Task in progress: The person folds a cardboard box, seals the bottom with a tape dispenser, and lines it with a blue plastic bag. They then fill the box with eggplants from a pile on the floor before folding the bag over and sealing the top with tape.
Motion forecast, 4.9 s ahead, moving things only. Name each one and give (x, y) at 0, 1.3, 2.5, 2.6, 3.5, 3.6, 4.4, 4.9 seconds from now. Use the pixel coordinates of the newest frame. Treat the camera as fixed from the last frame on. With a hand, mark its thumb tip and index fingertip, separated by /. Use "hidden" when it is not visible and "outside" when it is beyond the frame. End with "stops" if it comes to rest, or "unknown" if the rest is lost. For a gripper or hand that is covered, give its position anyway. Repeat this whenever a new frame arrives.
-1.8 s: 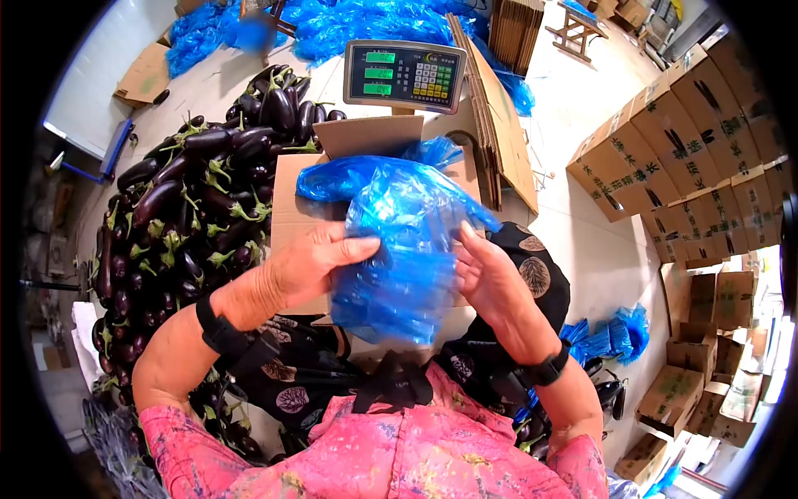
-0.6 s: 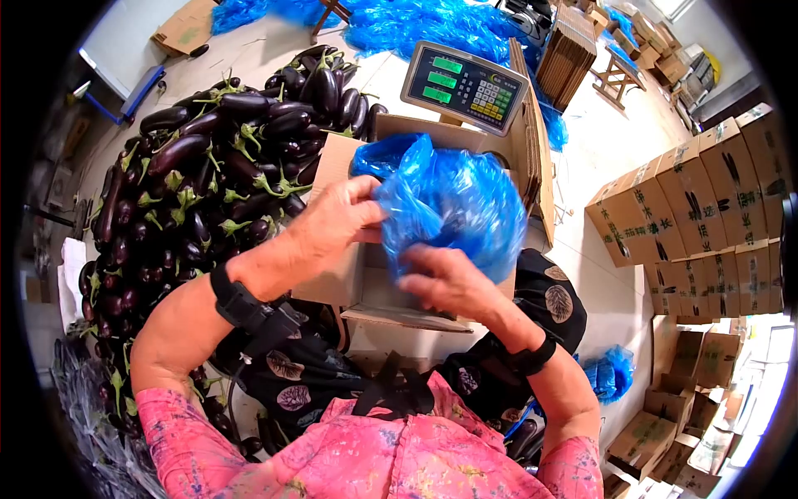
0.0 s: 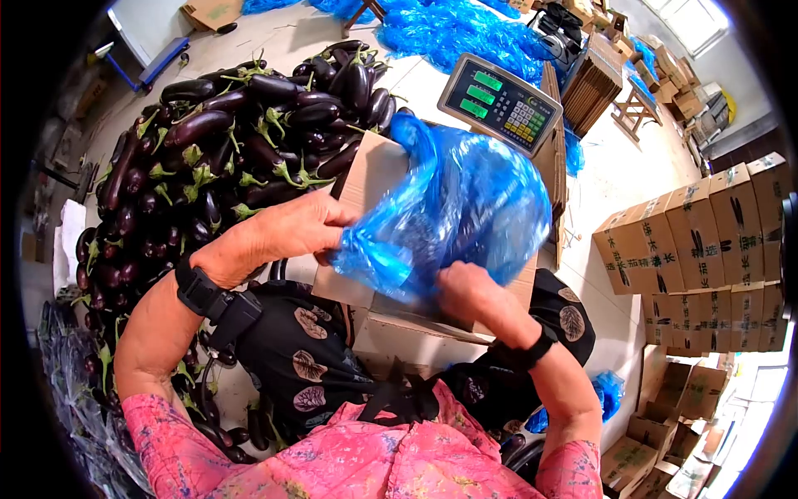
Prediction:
blue plastic bag: (449, 212) (411, 198) (409, 191) (402, 194) (444, 162) (443, 165) (467, 179) (452, 213)
left hand: (364, 243)/(364, 249) (401, 184)/(412, 189) (369, 153)/(385, 145) (364, 156)/(381, 150) (330, 106)/(333, 112) (333, 106)/(334, 114) (400, 204)/(424, 157) (331, 275)/(336, 268)
right hand: (444, 288)/(445, 282) (411, 187)/(402, 188) (397, 183)/(391, 181) (406, 176)/(404, 172) (578, 151)/(574, 156) (573, 148)/(571, 154) (565, 227)/(564, 236) (553, 264)/(547, 266)

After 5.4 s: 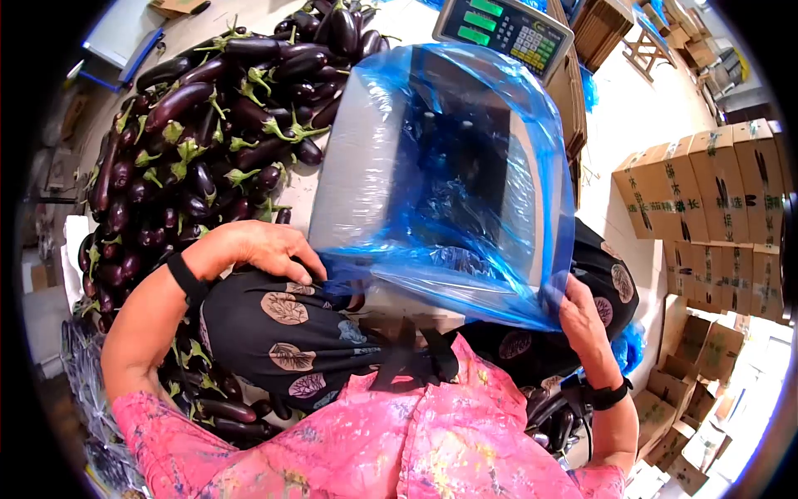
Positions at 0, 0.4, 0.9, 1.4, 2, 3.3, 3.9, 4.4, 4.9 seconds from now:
blue plastic bag: (446, 187) (446, 200) (447, 189) (441, 182) (442, 181) (444, 212) (438, 221) (473, 182) (449, 169)
open cardboard box: (443, 187) (443, 187) (443, 187) (435, 179) (439, 179) (444, 212) (440, 222) (476, 181) (449, 169)
left hand: (307, 285)/(321, 279) (323, 275)/(318, 281) (327, 265)/(326, 281) (297, 221)/(315, 216) (341, 204)/(351, 198) (340, 253)/(352, 242) (345, 268)/(343, 266) (305, 253)/(308, 248) (256, 289)/(232, 285)
right hand: (545, 284)/(543, 293) (537, 307)/(533, 311) (425, 339)/(440, 304) (400, 279)/(395, 272) (386, 273)/(377, 269) (486, 152)/(521, 144) (524, 107)/(509, 110) (513, 148)/(516, 136) (436, 232)/(436, 225)

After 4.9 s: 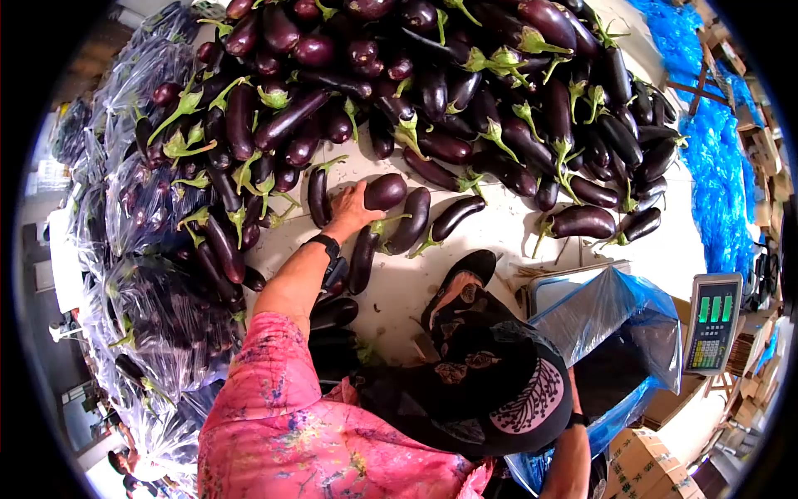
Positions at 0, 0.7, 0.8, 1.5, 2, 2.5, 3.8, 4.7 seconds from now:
plump purple eggplant: (378, 193) (534, 204) (646, 264) hidden hidden hidden hidden hidden
purple eggplant with a scuffed tip: (410, 220) (410, 220) (410, 220) (426, 217) (476, 223) (499, 222) (518, 285) (468, 225)
left hand: (381, 215)/(363, 181) (507, 202)/(539, 200) (635, 315)/(666, 249) (440, 223)/(425, 199) (485, 251)/(483, 197) (504, 246)/(503, 179) (517, 322)/(558, 246) (472, 248)/(469, 204)
right hand: (545, 365)/(549, 357) (606, 348)/(603, 334) (660, 327)/(661, 285) (580, 330)/(580, 320) (576, 329)/(583, 318) (577, 325)/(585, 320) (560, 322)/(567, 293) (523, 305)/(525, 312)

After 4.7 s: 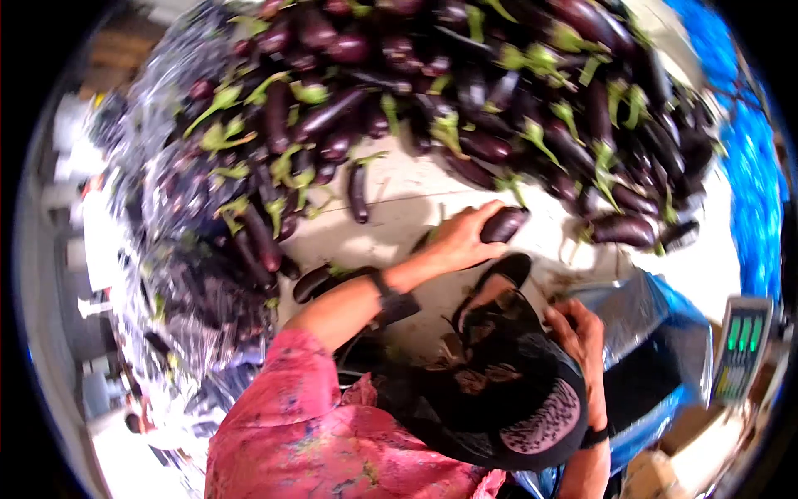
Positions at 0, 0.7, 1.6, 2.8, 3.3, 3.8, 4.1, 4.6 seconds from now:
long purple eggplant: (261, 237) (256, 227) (294, 281) (315, 305) (301, 364) (298, 345) stops
long dark eggplant: (248, 256) (248, 256) (248, 256) (248, 256) (248, 256) (260, 247) (262, 279) (515, 428)
left hand: (504, 250)/(504, 204) (279, 253)/(257, 249) (292, 317)/(329, 293) (316, 300)/(346, 290) (299, 378)/(310, 349) (279, 265)/(257, 260) (266, 277)/(286, 277) (478, 463)/(583, 357)
right hand: (551, 312)/(553, 319) (535, 312)/(536, 312) (555, 321)/(557, 318) (560, 324)/(562, 323) (559, 319)/(561, 318) (562, 320)/(564, 320) (563, 319)/(565, 319) (642, 409)/(696, 303)

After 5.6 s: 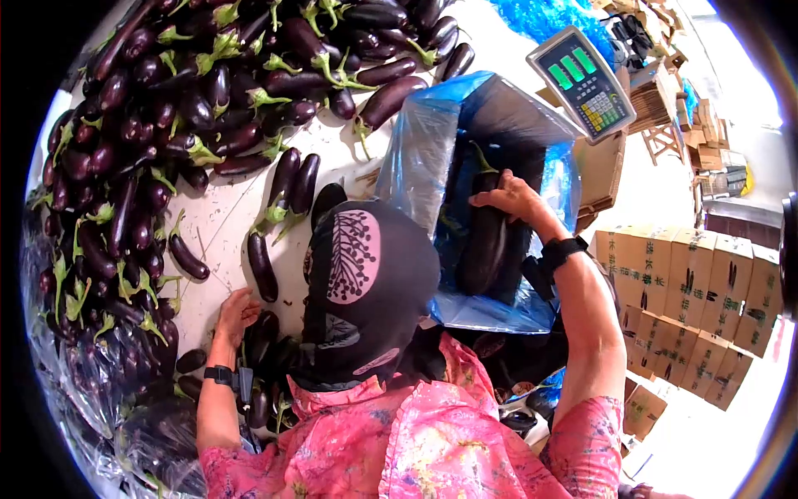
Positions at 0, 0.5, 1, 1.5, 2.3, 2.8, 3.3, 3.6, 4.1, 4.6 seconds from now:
dark purple eggplant: (187, 388) (187, 388) (193, 387) (186, 344) (238, 189) stops
glossy purple eggplant: (144, 394) (144, 394) (144, 394) (144, 394) (159, 377) (195, 251) (220, 234) stops
small dark eggplant: (191, 362) (191, 362) (191, 362) (191, 362) (191, 362) (191, 362) (195, 305) (244, 225) stops
large purple eggplant: hidden (164, 349) (164, 349) (164, 349) (164, 349) (164, 349) (164, 349) (164, 349) (169, 333) (165, 316)
left hand: (246, 295)/(251, 289) (197, 372)/(194, 372) (208, 385)/(211, 388) (191, 368)/(199, 358) (182, 361)/(173, 356) (183, 335)/(175, 329) (199, 316)/(175, 304) (168, 302)/(162, 300) (179, 347)/(157, 336) (181, 325)/(158, 315)
right hand: (473, 199)/(498, 190) (459, 219)/(470, 199) (397, 249)/(406, 225) (385, 249)/(393, 225) (388, 248)/(396, 228) (393, 248)/(401, 229) (427, 245)/(435, 226) (488, 238)/(493, 223) (507, 235)/(509, 223) (501, 226)/(502, 214)

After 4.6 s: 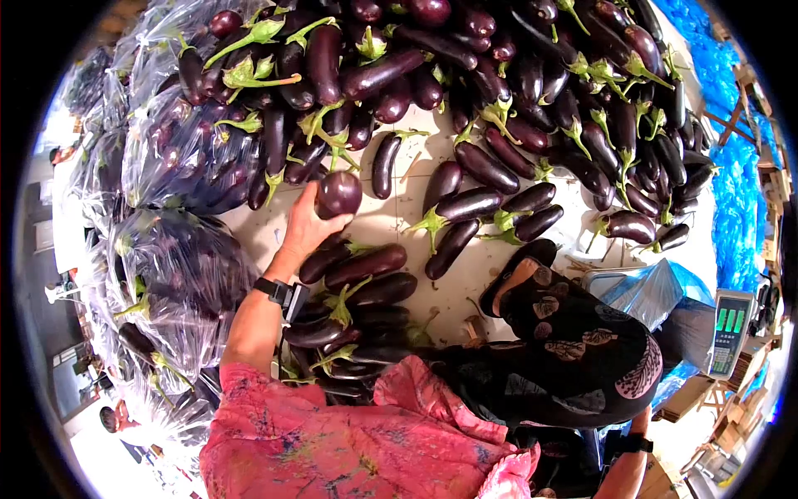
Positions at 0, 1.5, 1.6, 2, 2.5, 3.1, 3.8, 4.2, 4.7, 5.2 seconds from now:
glossy purple eggplant: (441, 187) (441, 187) (441, 187) (441, 187) (441, 187) (441, 187) (449, 177) (564, 198) (673, 375) (638, 345)
large purple eggplant: (338, 195) (607, 216) (720, 219) (706, 477) (637, 394) (633, 352) (635, 351) (635, 351) (635, 351) hidden
left hand: (348, 219)/(329, 185) (600, 132)/(599, 169) (741, 199)/(698, 165) (682, 459)/(711, 461) (674, 279)/(672, 257) (477, 236)/(474, 226) (464, 224)/(469, 192) (603, 238)/(585, 225) (699, 350)/(701, 331) (474, 185)/(469, 179)
right hand: (621, 379)/(625, 372) (665, 363)/(664, 348) (694, 366)/(687, 348) (695, 408)/(684, 382) (653, 358)/(654, 348) (622, 337)/(644, 328) (604, 351)/(605, 346) (668, 378)/(660, 367) (684, 378)/(680, 365) (631, 343)/(660, 328)

